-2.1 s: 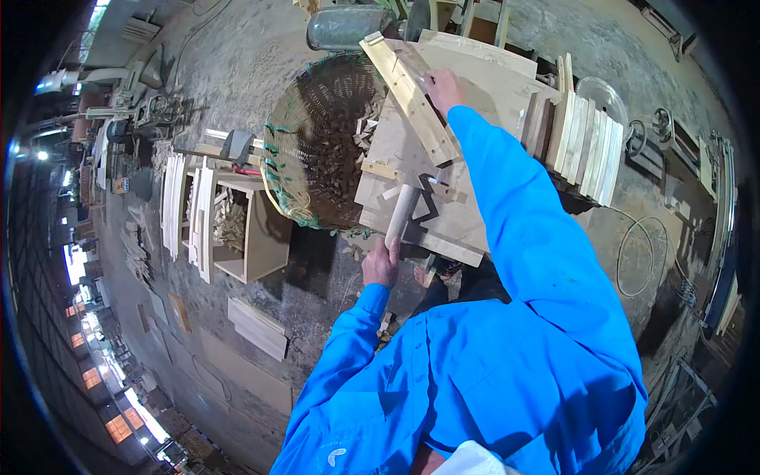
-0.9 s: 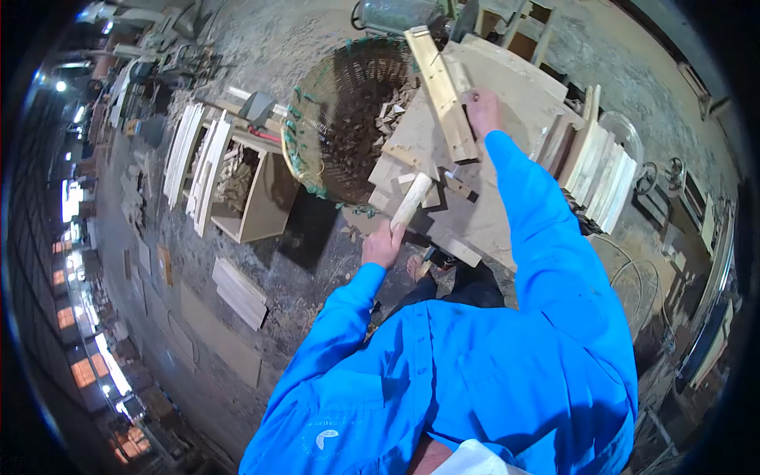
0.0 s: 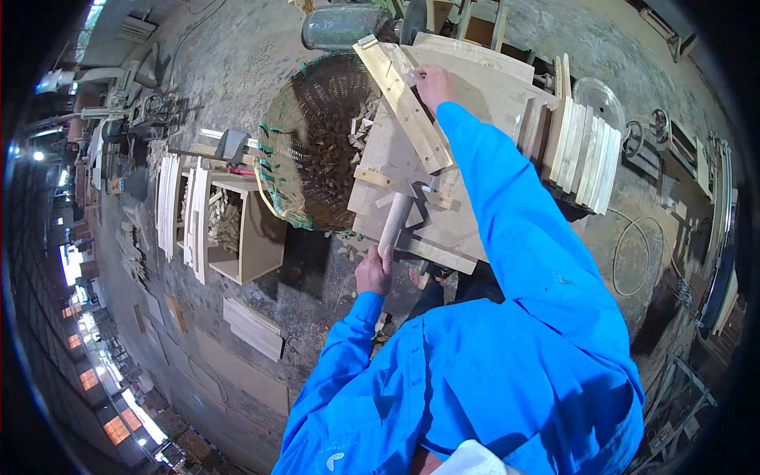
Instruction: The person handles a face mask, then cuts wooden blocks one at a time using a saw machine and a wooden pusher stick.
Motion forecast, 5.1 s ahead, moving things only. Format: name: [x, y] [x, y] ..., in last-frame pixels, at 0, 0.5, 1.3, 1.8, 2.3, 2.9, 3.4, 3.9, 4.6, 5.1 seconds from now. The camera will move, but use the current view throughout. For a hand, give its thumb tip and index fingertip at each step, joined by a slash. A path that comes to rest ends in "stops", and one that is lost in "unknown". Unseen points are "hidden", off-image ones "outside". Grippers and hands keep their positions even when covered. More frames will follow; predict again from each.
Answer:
small wooden block: [406, 65] [415, 40] [418, 72] [399, 66] [405, 53] [423, 46] [436, 80] [476, 165] stops
wooden pusher stick: [393, 226] [400, 192] [395, 217] [391, 236] [395, 219] [407, 192] [403, 203] [399, 212] stops
plywood sliding saw table with angled fence: [449, 151] [455, 120] [451, 141] [447, 156] [449, 143] [460, 122] [466, 141] [461, 150] [465, 160] [457, 154]
left hand: [388, 248]/[380, 256] [399, 211]/[388, 221] [391, 240]/[380, 249] [385, 257]/[377, 264] [391, 240]/[382, 248] [403, 211]/[392, 219] [397, 227]/[387, 234] [386, 239]/[380, 246] stops
right hand: [414, 76]/[415, 75] [422, 48]/[423, 48] [422, 82]/[427, 82] [406, 74]/[407, 74] [409, 58]/[413, 58] [429, 50]/[433, 49] [439, 82]/[445, 80] [479, 175]/[487, 162] stops

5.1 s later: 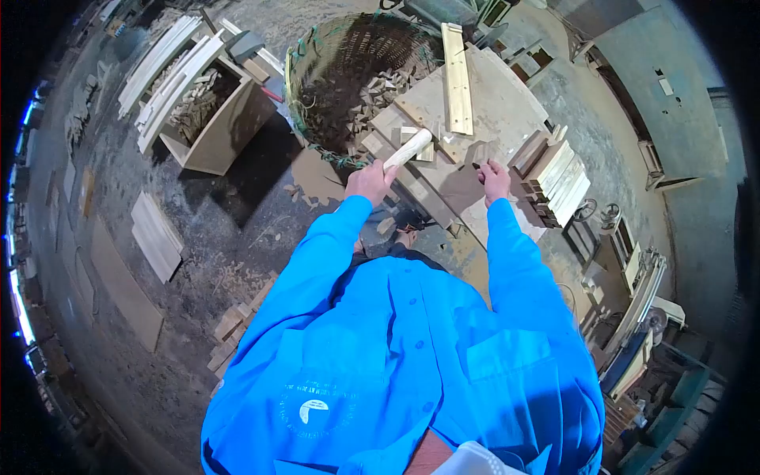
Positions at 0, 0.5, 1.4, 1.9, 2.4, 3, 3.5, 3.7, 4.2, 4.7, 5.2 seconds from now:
small wooden block: [480, 154] [485, 142] [397, 156] [379, 183] [458, 144] [476, 74] [469, 62] [466, 55] [464, 50] [470, 47] [483, 38]
wooden pusher stick: [401, 156] [401, 157] [405, 153] [405, 153] [411, 148] [393, 162] [391, 167] [388, 171] [388, 172] [394, 164] [413, 144]
plywood sliding saw table with angled fence: [469, 140] [479, 143] [479, 143] [479, 143] [479, 143] [467, 133] [465, 131] [462, 132] [464, 132] [470, 127] [485, 111]
left hand: [396, 169]/[379, 173] [414, 165]/[398, 152] [391, 161]/[391, 155] [379, 195]/[380, 188] [414, 168]/[406, 156] [401, 172]/[384, 171] [398, 173]/[381, 175] [392, 177]/[377, 178] [394, 177]/[377, 180] [400, 170]/[385, 170] [422, 148]/[405, 150]
right hand: [483, 163]/[486, 159] [480, 159]/[483, 149] [457, 175]/[460, 159] [411, 184]/[410, 173] [459, 154]/[462, 149] [479, 76]/[483, 77] [470, 66]/[470, 70] [467, 59]/[466, 63] [466, 55]/[466, 60] [472, 52]/[472, 55] [485, 42]/[485, 46]

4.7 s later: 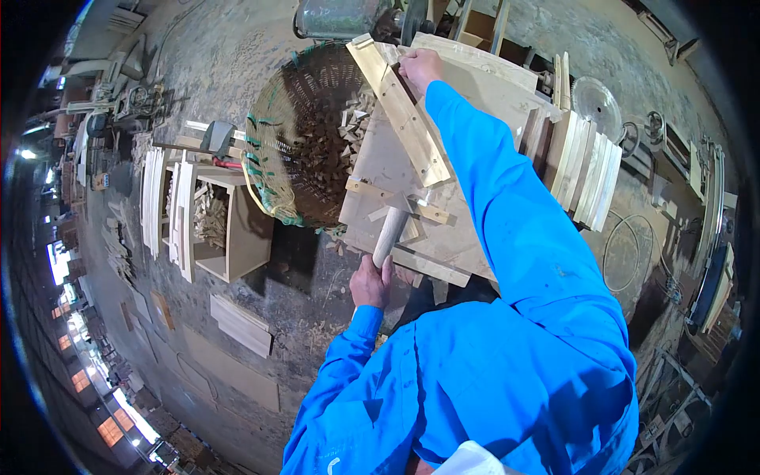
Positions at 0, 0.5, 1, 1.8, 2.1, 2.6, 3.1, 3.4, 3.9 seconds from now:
small wooden block: [393, 55] [402, 30] [409, 29] [393, 58] [422, 93] [272, 240] hidden hidden hidden
wooden pusher stick: [387, 239] [397, 207] [399, 201] [373, 248] [366, 257] [366, 265] [364, 263] [357, 288] [348, 292]
plywood sliding saw table with angled fence: [445, 159] [452, 129] [453, 126] [439, 169] [434, 176] [444, 174] [450, 191] stops
left hand: [387, 259]/[374, 264] [398, 227]/[383, 235] [400, 223]/[386, 230] [376, 263]/[363, 270] [368, 270]/[357, 275] [369, 274]/[360, 275] [368, 282]/[356, 282] [353, 333]/[342, 332] [329, 348]/[327, 349]
right hand: [398, 59]/[401, 62] [406, 33]/[410, 36] [416, 34]/[416, 39] [391, 63]/[411, 67] [425, 73]/[419, 83] [280, 262]/[281, 239] [400, 313]/[398, 299] [365, 327]/[360, 312] [321, 329]/[337, 318]

